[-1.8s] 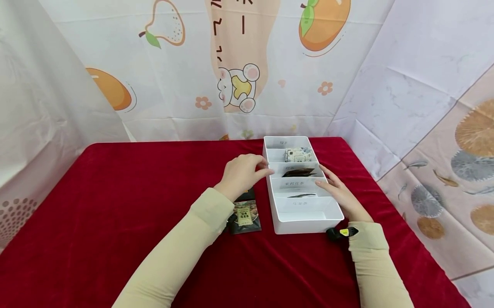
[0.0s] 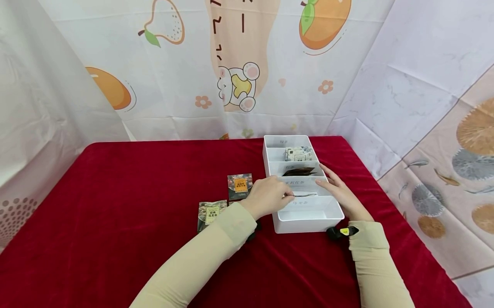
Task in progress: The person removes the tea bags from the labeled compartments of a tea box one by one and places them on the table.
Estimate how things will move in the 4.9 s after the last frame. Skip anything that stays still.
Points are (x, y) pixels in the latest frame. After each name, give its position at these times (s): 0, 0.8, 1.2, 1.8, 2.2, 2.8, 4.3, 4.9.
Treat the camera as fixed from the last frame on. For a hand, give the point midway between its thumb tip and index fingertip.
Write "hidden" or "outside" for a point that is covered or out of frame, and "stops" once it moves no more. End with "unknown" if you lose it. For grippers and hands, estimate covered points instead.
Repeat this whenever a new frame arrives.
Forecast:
dark tea bag with orange label: (303, 195) (298, 187) (294, 181) (280, 176) (260, 175) (228, 178) (214, 185) (214, 186)
left hand: (293, 200) (289, 184) (284, 173) (266, 168) (246, 167) (215, 167) (199, 179) (199, 181)

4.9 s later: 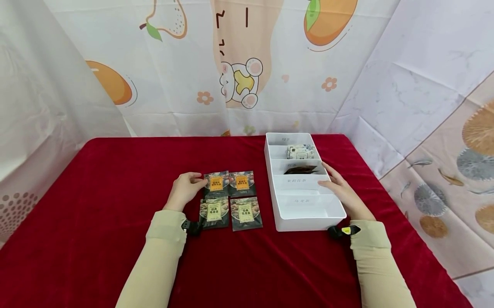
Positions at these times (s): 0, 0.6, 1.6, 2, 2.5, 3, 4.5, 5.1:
left hand: (200, 179) (209, 169) (254, 165) (276, 161) (290, 161) (294, 168) (293, 173) (288, 156)

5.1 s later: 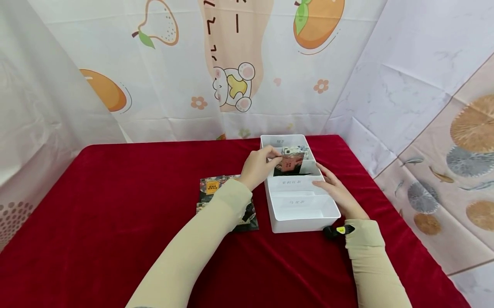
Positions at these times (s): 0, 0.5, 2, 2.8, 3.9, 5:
dark tea bag with pink label: (289, 164) (282, 159) (222, 173) (192, 197) (173, 216) (171, 217)
left hand: (281, 158) (273, 148) (212, 159) (181, 184) (163, 204) (163, 210)

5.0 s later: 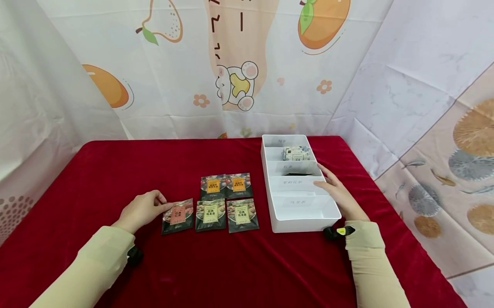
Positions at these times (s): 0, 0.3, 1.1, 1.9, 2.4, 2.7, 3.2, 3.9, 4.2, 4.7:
left hand: (164, 208) (163, 205) (180, 187) (203, 175) (218, 164) (228, 162) (244, 162) (264, 167) (275, 167) (288, 173)

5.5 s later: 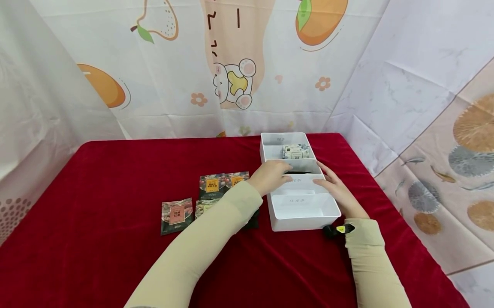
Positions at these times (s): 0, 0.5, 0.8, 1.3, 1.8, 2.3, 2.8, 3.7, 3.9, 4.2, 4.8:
dark tea bag with pink label: (299, 172) (299, 173) (300, 173) (302, 172) (304, 172) (304, 171) (301, 167) (280, 158) (272, 158) (261, 158) (239, 164)
left hand: (292, 175) (293, 175) (291, 177) (291, 176) (293, 175) (294, 175) (291, 165) (266, 146) (258, 145) (246, 144) (224, 151)

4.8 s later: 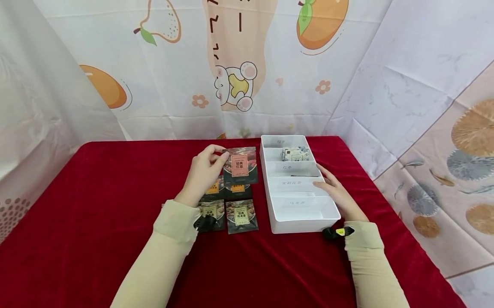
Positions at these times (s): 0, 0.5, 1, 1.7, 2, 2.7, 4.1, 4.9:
dark tea bag with pink label: (240, 165) (218, 169) (203, 171) (189, 174) (185, 179) (182, 188) stops
left hand: (225, 152) (202, 157) (187, 160) (173, 163) (168, 169) (167, 177) (163, 174) (187, 164)

